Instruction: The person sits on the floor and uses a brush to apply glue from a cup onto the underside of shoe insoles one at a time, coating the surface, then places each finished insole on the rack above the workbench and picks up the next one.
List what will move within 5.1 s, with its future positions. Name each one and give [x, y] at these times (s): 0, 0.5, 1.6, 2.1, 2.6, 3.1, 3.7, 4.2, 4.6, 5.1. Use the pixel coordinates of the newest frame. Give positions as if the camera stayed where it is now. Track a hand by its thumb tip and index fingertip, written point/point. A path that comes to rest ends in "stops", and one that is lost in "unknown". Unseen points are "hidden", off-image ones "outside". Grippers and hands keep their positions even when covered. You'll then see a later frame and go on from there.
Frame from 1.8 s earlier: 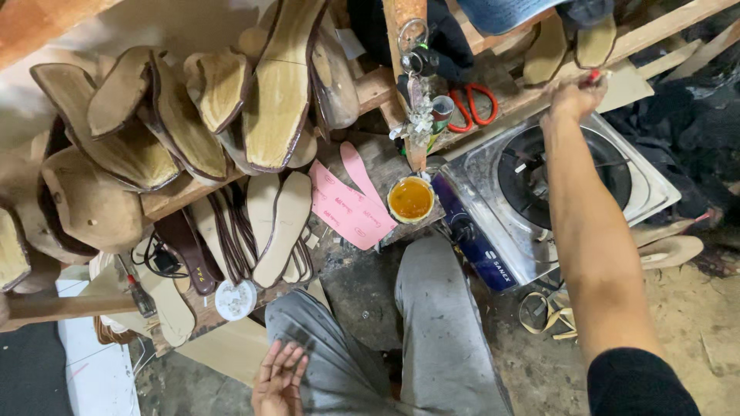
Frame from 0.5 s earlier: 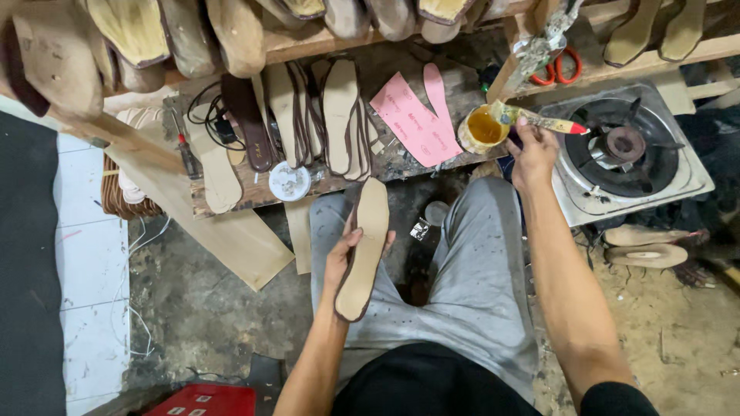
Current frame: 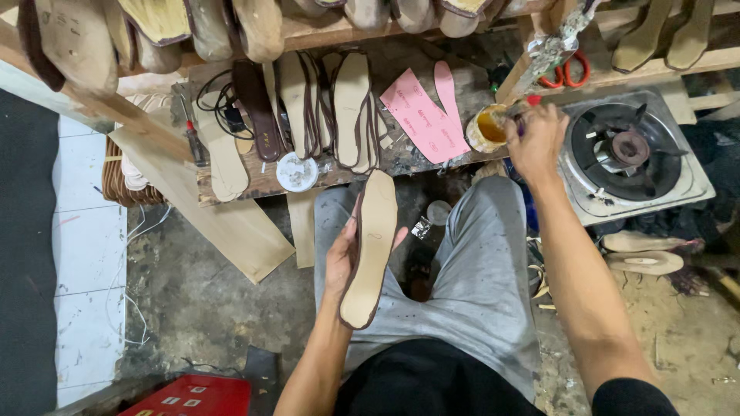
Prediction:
red-tipped glue brush: [516, 110] [508, 140] [436, 269] [450, 228] [552, 140] [489, 121] [521, 130] [438, 218] [437, 275] [459, 244]
beige insole with brown edging: [371, 248] [399, 235] [382, 204] [383, 196] [357, 172] [375, 215] [401, 220] [409, 199] [387, 201] [375, 187]
left hand: [351, 222]/[365, 190] [388, 209]/[396, 174] [365, 186]/[353, 157] [368, 182]/[369, 158] [327, 179]/[363, 150] [321, 208]/[358, 178] [371, 215]/[399, 177] [359, 188]/[403, 167] [362, 191]/[379, 159] [349, 182]/[357, 149]
right hand: [508, 122]/[516, 124] [485, 156]/[481, 149] [421, 272]/[414, 258] [426, 235]/[422, 229] [522, 146]/[521, 158] [488, 134]/[496, 126] [493, 148]/[491, 140] [416, 228]/[409, 218] [421, 283]/[411, 273] [434, 245]/[434, 233]

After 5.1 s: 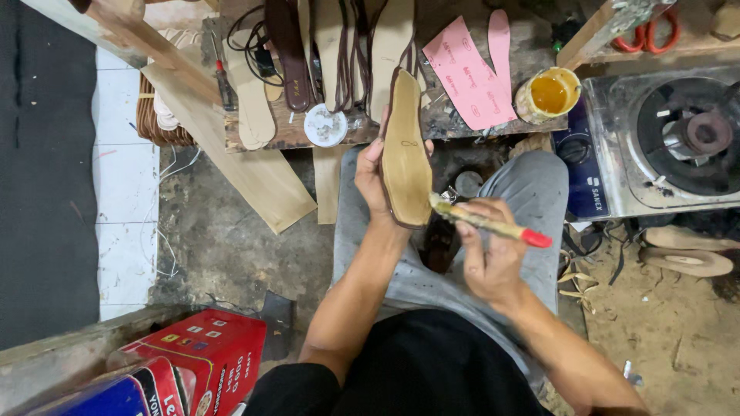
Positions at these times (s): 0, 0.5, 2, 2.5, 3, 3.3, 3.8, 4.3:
red-tipped glue brush: [490, 223] [581, 205] outside [685, 136] [629, 175] [615, 156] [569, 90] [581, 102]
beige insole with brown edging: [406, 150] [417, 137] outside [707, 13] stops
beige insole with brown edging: [390, 46] [390, 46] [390, 46] [390, 46] [388, 46] [390, 69] [409, 215] [423, 209]
left hand: [378, 142]/[391, 106] [375, 137]/[398, 98] [401, 189]/[400, 163] [400, 101]/[403, 72] [401, 73]/[382, 50] [400, 87]/[384, 82] [395, 211]/[412, 168] [404, 188]/[419, 153]
right hand: [463, 221]/[464, 208] [548, 199]/[549, 183] outside [641, 134]/[691, 121] [607, 168]/[620, 154] [595, 147]/[587, 148] [560, 104]/[566, 93] [561, 117]/[575, 109]

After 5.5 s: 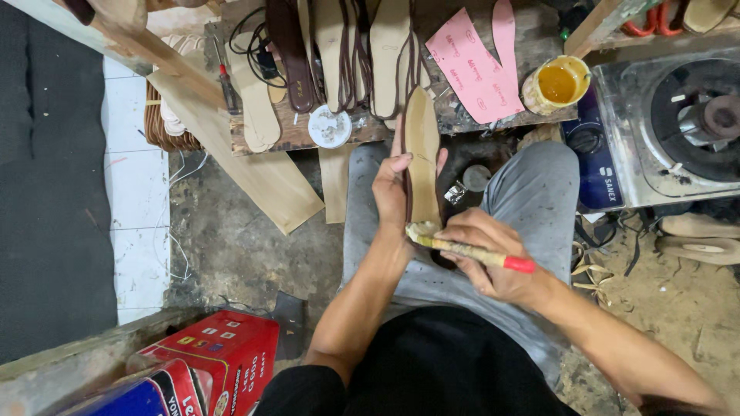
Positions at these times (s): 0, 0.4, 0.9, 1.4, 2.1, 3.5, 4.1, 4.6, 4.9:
red-tipped glue brush: [471, 250] [487, 181] [601, 142] [579, 65] [545, 107] [510, 208] [540, 213] [522, 179] [578, 202]
beige insole with brown edging: [421, 162] [423, 157] [408, 146] [386, 186] [445, 187] [422, 136] [404, 124] [431, 132] [473, 136]
left hand: [405, 158]/[405, 114] [402, 149]/[414, 108] [379, 137]/[407, 114] [343, 168]/[383, 146] [426, 186]/[466, 135] [401, 133]/[412, 90] [390, 137]/[364, 86] [406, 129]/[405, 86] [435, 139]/[446, 96]
right hand: [453, 252]/[446, 235] [464, 192]/[459, 185] [563, 145]/[559, 141] [570, 82]/[578, 78] [512, 116]/[510, 110] [473, 206]/[469, 192] [499, 210]/[500, 196] [484, 199]/[509, 161] [530, 212]/[564, 178]

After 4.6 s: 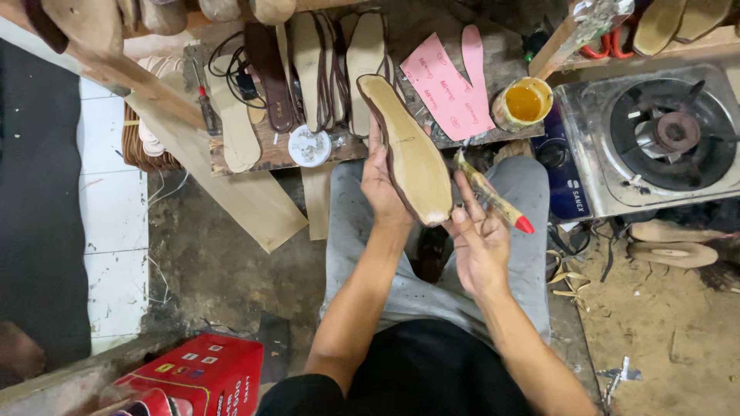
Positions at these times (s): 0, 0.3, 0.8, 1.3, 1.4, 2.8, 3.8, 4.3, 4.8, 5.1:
red-tipped glue brush: [493, 194] [546, 214] [712, 169] [645, 57] [639, 94] [568, 108] [550, 121] [481, 169] [444, 253] [479, 206]
beige insole with brown edging: [407, 150] [446, 154] [653, 94] [619, 19] [610, 38] stops
beige insole with brown edging: [365, 49] [365, 49] [365, 49] [365, 49] [365, 49] [403, 211] [415, 216] [425, 205] [402, 184] [404, 184]
left hand: [381, 149]/[379, 107] [410, 157]/[419, 117] [378, 207]/[376, 176] [361, 222]/[355, 189] [363, 213]/[360, 183] [375, 212]/[392, 177] [398, 196]/[413, 159] [403, 181]/[429, 148] [385, 175]/[390, 139] [386, 168]/[401, 138]
right hand: [458, 214]/[480, 177] [503, 225]/[532, 192] [659, 148]/[717, 149] [632, 41]/[696, 28] [611, 80]/[668, 72] [547, 115]/[551, 107] [517, 134]/[513, 129] [456, 177]/[455, 170] [431, 257]/[423, 243] [449, 219]/[445, 209]

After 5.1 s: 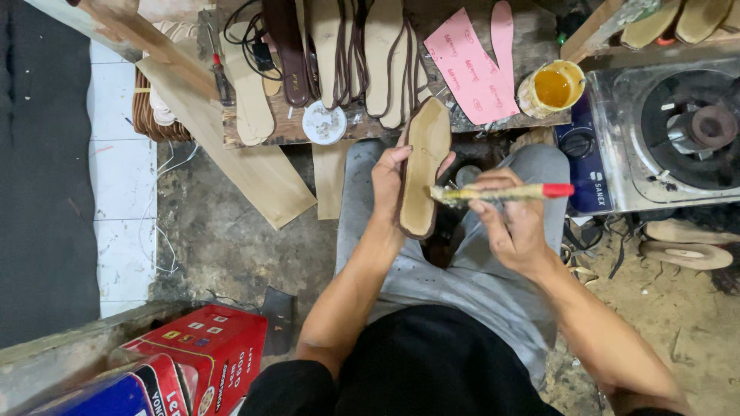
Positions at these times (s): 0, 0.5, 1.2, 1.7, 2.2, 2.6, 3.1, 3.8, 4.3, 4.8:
red-tipped glue brush: [503, 193] [528, 219] [591, 68] [581, 100] [491, 185] [481, 243] [479, 224] [485, 232] [588, 191] [536, 206]
beige insole with brown edging: [423, 166] [416, 154] [396, 210] [451, 205] [455, 171] [428, 163] [424, 149] [407, 137] [429, 138] [467, 141]
left hand: [406, 148]/[423, 118] [394, 146]/[414, 112] [366, 189]/[395, 155] [432, 203]/[471, 153] [410, 151]/[461, 131] [409, 152]/[432, 111] [402, 145]/[423, 108] [392, 142]/[384, 99] [401, 152]/[408, 90] [424, 138]/[439, 96]
right hand: [470, 205]/[466, 194] [496, 219]/[492, 209] [565, 89]/[582, 90] [545, 113]/[543, 104] [466, 194]/[462, 187] [462, 241]/[454, 231] [458, 223]/[457, 211] [460, 222]/[465, 210] [557, 183]/[556, 167] [489, 218]/[532, 182]

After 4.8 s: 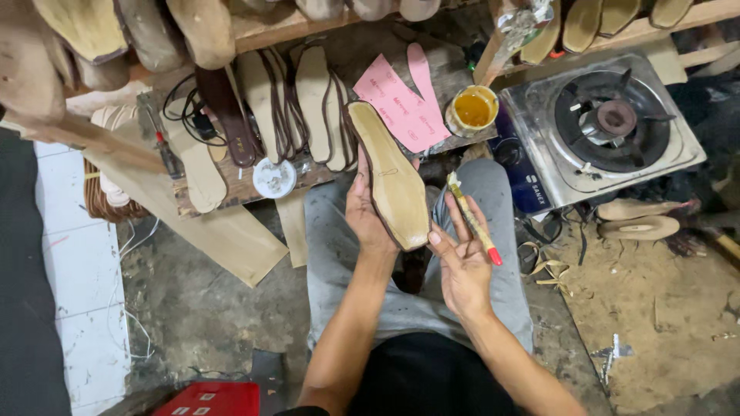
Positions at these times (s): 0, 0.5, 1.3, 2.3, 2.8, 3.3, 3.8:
red-tipped glue brush: [474, 220] [599, 232] outside [683, 95] [519, 202] [510, 190] [508, 102]
beige insole with brown edging: [391, 177] [548, 154] outside hidden hidden outside outside
beige insole with brown edging: [313, 102] [313, 102] [313, 102] [313, 102] [314, 93] [331, 112] [348, 261]
left hand: [360, 178]/[366, 138] [412, 181]/[413, 156] [331, 241]/[332, 224] [314, 201]/[313, 183] [326, 104]/[304, 81] [350, 117]/[322, 100] [341, 252]/[340, 230]
right hand: [436, 239]/[467, 198] [558, 231]/[593, 206] outside [658, 92]/[671, 80] [495, 206]/[507, 176] [488, 197]/[509, 171] [451, 126]/[528, 86]

